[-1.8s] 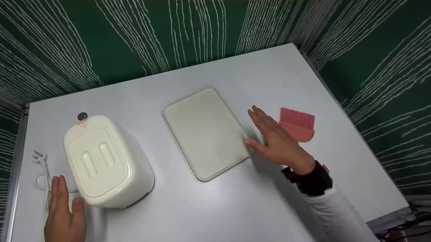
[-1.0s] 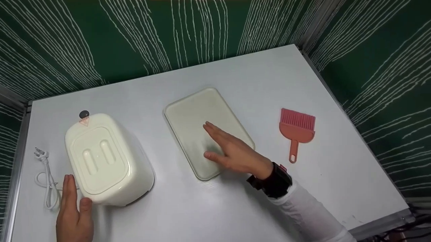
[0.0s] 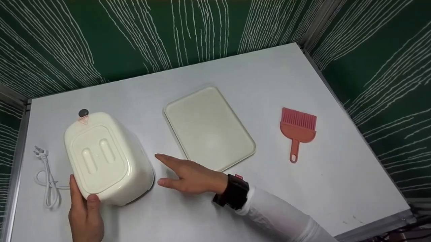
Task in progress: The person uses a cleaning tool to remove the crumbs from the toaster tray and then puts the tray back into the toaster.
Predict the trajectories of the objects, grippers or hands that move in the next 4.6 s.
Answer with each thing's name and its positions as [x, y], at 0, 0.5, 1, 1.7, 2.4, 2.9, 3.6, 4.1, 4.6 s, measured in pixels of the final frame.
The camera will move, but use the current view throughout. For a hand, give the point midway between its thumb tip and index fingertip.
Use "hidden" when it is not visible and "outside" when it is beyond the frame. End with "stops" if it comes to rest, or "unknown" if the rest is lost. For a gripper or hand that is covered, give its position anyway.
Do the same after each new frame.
left hand: [90, 180] [94, 180] [105, 180] [119, 182] [121, 181] stops
right hand: [166, 166] [153, 174] [154, 172] [159, 172] [167, 184] [161, 191] stops

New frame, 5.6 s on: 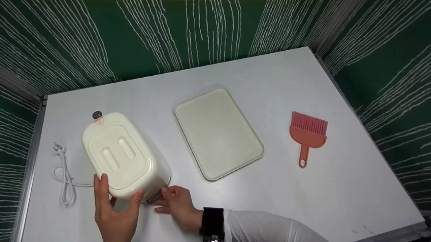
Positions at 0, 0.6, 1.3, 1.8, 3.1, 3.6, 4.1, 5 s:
metal crumb tray with gray handle: [154, 198] [154, 198] [156, 199] [157, 201] [162, 204] [164, 204] [164, 206] [167, 209]
right hand: [170, 190] [170, 189] [173, 192] [174, 196] [182, 204] [182, 206] [183, 209] [189, 214]

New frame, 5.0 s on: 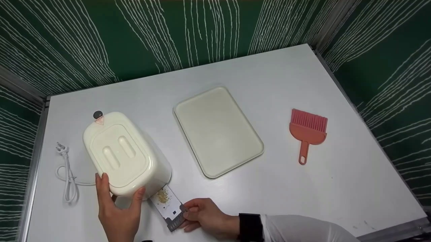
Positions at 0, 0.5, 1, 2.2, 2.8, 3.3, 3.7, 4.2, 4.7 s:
metal crumb tray with gray handle: [168, 206] [170, 208] [173, 209] [182, 212] [186, 212] [191, 200] [191, 192] [193, 184] [195, 167]
left hand: [133, 179] [133, 179] [134, 179] [134, 179] [133, 179] [132, 181] [119, 192] [148, 198] [185, 191]
right hand: [190, 211] [194, 214] [199, 217] [214, 218] [219, 217] [224, 209] [225, 204] [227, 199] [228, 186]

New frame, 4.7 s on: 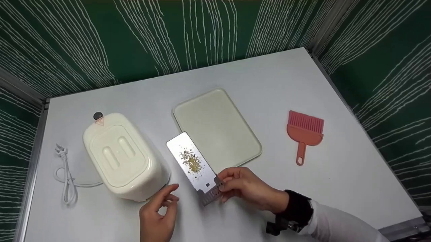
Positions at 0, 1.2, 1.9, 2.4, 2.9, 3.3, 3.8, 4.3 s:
metal crumb tray with gray handle: [194, 167] [202, 147] [202, 143] [199, 144] [201, 145] [203, 146] [201, 140] [202, 141]
pale rectangular plastic tray: [217, 134] [217, 134] [217, 134] [217, 134] [217, 134] [218, 135] [219, 138] [221, 144]
left hand: [184, 191] [211, 172] [205, 167] [200, 165] [198, 164] [197, 164] [194, 159] [196, 159]
right hand: [226, 186] [223, 173] [232, 164] [252, 149] [266, 139] [268, 143] [270, 150] [272, 161]

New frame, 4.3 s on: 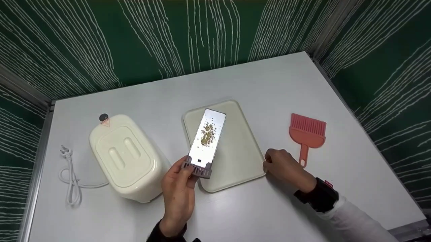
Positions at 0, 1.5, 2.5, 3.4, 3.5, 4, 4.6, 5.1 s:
pale rectangular plastic tray: [225, 146] [229, 154] stops
pink hand brush: [307, 136] [307, 136] [307, 135] [310, 124] [311, 122] [317, 124] [319, 123] [297, 118]
right hand: [275, 163] [277, 178] [310, 158] [329, 132] [332, 126] [346, 115] [340, 113] [329, 106]

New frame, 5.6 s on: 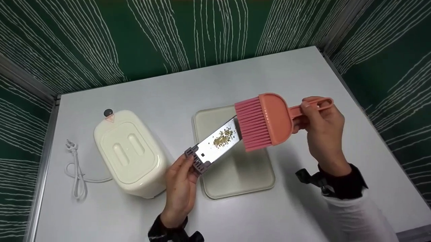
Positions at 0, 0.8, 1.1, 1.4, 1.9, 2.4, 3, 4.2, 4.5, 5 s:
metal crumb tray with gray handle: [218, 144] [212, 147] [211, 149] [210, 149] [211, 148] [213, 146] [214, 145] [215, 144] [215, 145] [211, 148]
pink hand brush: [275, 120] [241, 138] [240, 141] [238, 144] [243, 141] [250, 137] [261, 131] [282, 123] [282, 121] [251, 137]
right hand: [311, 101] [274, 117] [272, 121] [270, 123] [274, 122] [281, 118] [293, 112] [316, 104] [316, 105] [284, 120]

